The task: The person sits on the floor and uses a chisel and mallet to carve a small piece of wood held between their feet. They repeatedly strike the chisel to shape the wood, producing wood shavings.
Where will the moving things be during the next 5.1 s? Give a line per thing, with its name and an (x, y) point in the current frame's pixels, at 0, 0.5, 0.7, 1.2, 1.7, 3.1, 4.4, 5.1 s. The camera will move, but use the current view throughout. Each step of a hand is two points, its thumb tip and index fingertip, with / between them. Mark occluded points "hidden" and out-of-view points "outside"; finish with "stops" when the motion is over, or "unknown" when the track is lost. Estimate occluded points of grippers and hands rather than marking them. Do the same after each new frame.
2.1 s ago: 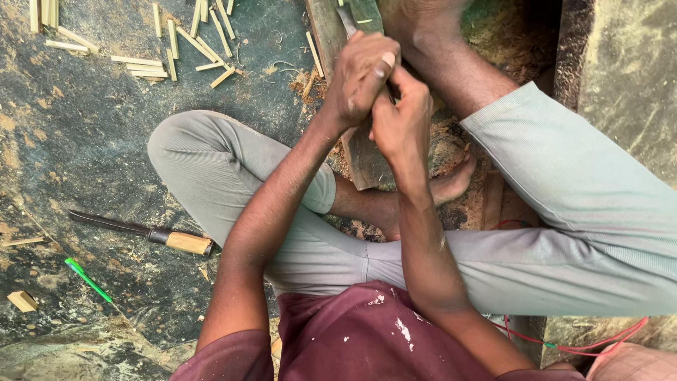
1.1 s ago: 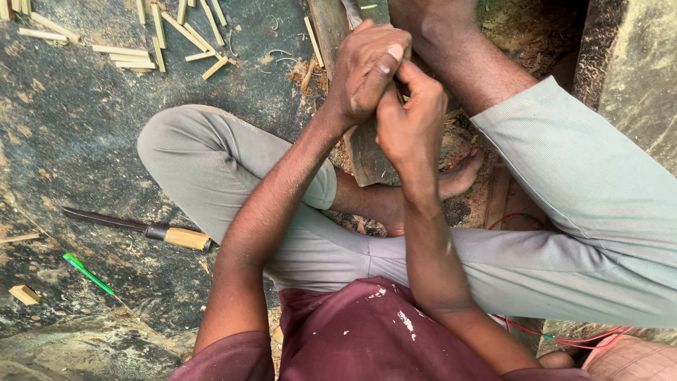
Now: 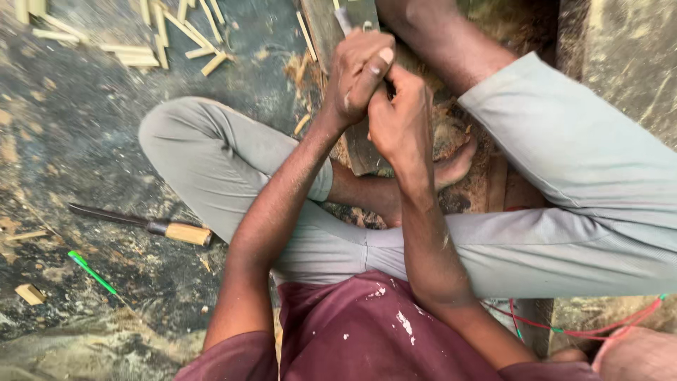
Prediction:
chisel with dark wooden handle: (366, 57) (368, 37) (369, 40) (361, 50) (359, 43) (394, 88) (405, 87) (395, 86)
thin pale green bamboo strip: (336, 3) (336, 3) (336, 3) (336, 3) hidden (332, 15) (327, 21) (331, 16)
right hand: (376, 75)/(366, 76) (365, 35)/(360, 37) (368, 51)/(358, 50) (373, 70)/(361, 76) (367, 54)/(356, 60) (417, 88)/(399, 62) (427, 89)/(411, 64) (407, 88)/(399, 61)

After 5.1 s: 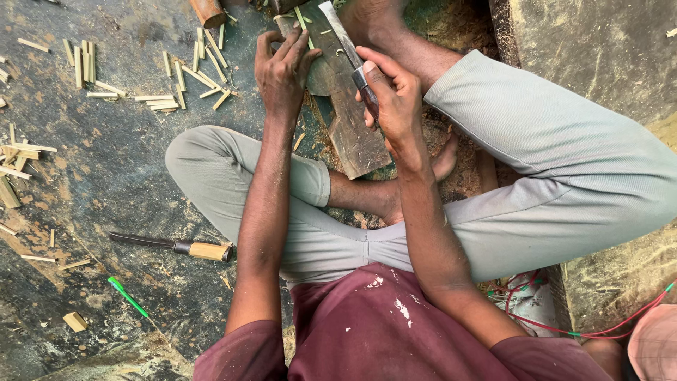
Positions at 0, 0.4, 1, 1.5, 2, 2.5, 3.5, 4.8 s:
chisel with dark wooden handle: (357, 68) (352, 77) (340, 73) (336, 49) (339, 51) (329, 63) (334, 68) (368, 60)
left hand: (319, 52)/(304, 32) (320, 54)/(300, 32) (322, 56)/(333, 43) (344, 43)/(341, 57) (342, 33)/(343, 46) (339, 51)/(335, 71) (348, 50)/(345, 57) (278, 2)/(273, 16)
right hand: (366, 67)/(357, 49) (359, 74)/(352, 61) (350, 76)/(342, 69) (338, 53)/(334, 55) (338, 53)/(331, 46) (337, 70)/(330, 72) (348, 59)/(336, 69) (379, 49)/(368, 37)

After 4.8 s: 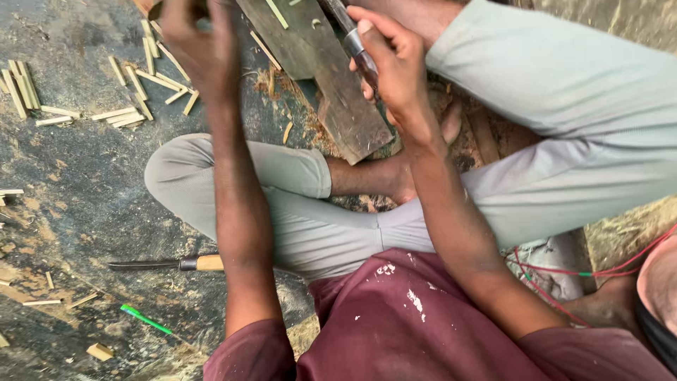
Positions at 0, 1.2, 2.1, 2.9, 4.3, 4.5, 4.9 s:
chisel with dark wooden handle: (351, 38) hidden hidden (379, 56) (250, 64) (235, 61) (289, 66)
thin pale green bamboo strip: (275, 11) hidden (318, 41) outside hidden hidden hidden
left hand: outside/(226, 2) outside (306, 57)/(307, 38) (292, 12)/outside (191, 38)/(180, 11) (231, 32)/(221, 3) (266, 31)/(266, 6)
right hand: (363, 24)/(347, 8) (366, 60)/(358, 49) (389, 76)/(372, 65) (388, 67)/(381, 48) (247, 99)/(251, 100) (231, 101)/(239, 102) (365, 71)/(355, 55)

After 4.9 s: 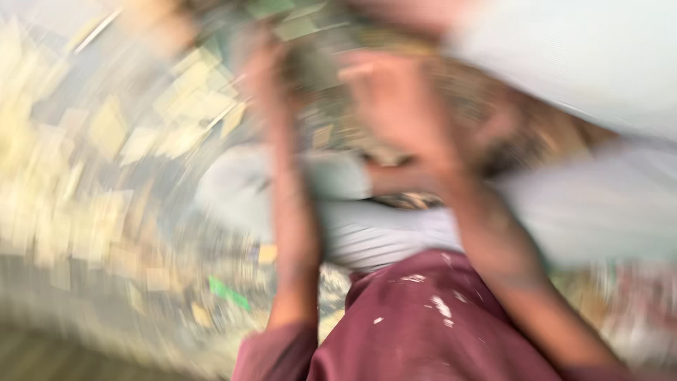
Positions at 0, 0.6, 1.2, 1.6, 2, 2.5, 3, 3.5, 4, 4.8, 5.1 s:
chisel with dark wooden handle: (279, 80) (338, 75) (326, 79) (321, 54) (321, 46) (329, 74) (332, 67) (331, 52) (325, 81) (318, 92) (216, 118)
left hand: (279, 45)/(276, 22) (300, 54)/(287, 38) (305, 64)/(316, 53) (327, 47)/(334, 61) (321, 33)/(329, 52) (343, 47)/(345, 65) (348, 47)/(351, 65) (344, 31)/(341, 49) (339, 59)/(343, 75) (329, 69)/(335, 78) (194, 110)/(220, 89)
right hand: (349, 72)/(342, 57) (341, 79)/(340, 59) (335, 79)/(332, 71) (325, 61)/(327, 63) (321, 55)/(316, 49) (342, 64)/(336, 81) (347, 66)/(344, 83) (343, 52)/(338, 68) (337, 76)/(331, 85) (335, 83)/(318, 90) (327, 39)/(328, 34)

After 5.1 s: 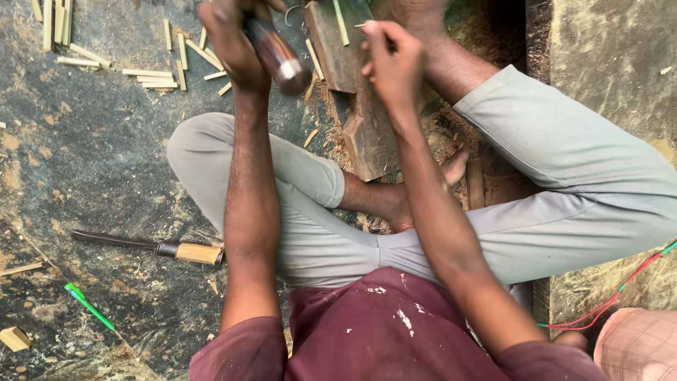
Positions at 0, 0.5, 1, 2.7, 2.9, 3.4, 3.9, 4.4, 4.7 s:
chisel with dark wooden handle: (257, 32) (268, 22) (302, 66) (261, 26) (263, 27) (356, 61) (361, 73) (358, 64) (357, 65)
thin pale green bamboo strip: (341, 21) (347, 20) (352, 41) (337, 12) (335, 11) (330, 4) outside hidden hidden
left hand: (248, 8)/(272, 8) outside/(281, 5) (335, 23)/(329, 33) (250, 3)/(251, 12) (254, 2)/(257, 11) (374, 43)/(365, 59) (373, 45)/(370, 70) (363, 28)/(369, 60) (364, 28)/(367, 59)
right hand: (375, 27)/(369, 25) (349, 27)/(349, 23) (369, 46)/(355, 43) (339, 23)/(341, 18) (340, 19)/(340, 17) (377, 78)/(359, 78) (377, 80)/(374, 73) (369, 65)/(368, 67) (366, 65)/(366, 68)

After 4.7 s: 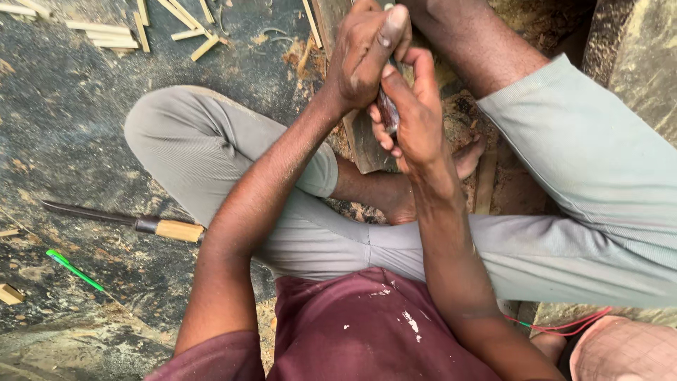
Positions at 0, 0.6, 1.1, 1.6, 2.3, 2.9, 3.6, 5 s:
chisel with dark wooden handle: (378, 59) (370, 68) (379, 56) (376, 41) (264, 9) outside (242, 2) hidden
thin pale green bamboo strip: hidden hidden hidden hidden outside outside outside (366, 6)
left hand: (393, 14)/(392, 48) (390, 10)/(385, 33) (392, 14)/(390, 36) (390, 2)/(388, 34) outside outside outside unknown
right hand: (390, 63)/(388, 62) (384, 54)/(384, 46) (392, 52)/(392, 48) (390, 54)/(389, 46) (355, 9)/outside (385, 18)/outside (386, 19)/(390, 2) (369, 8)/outside

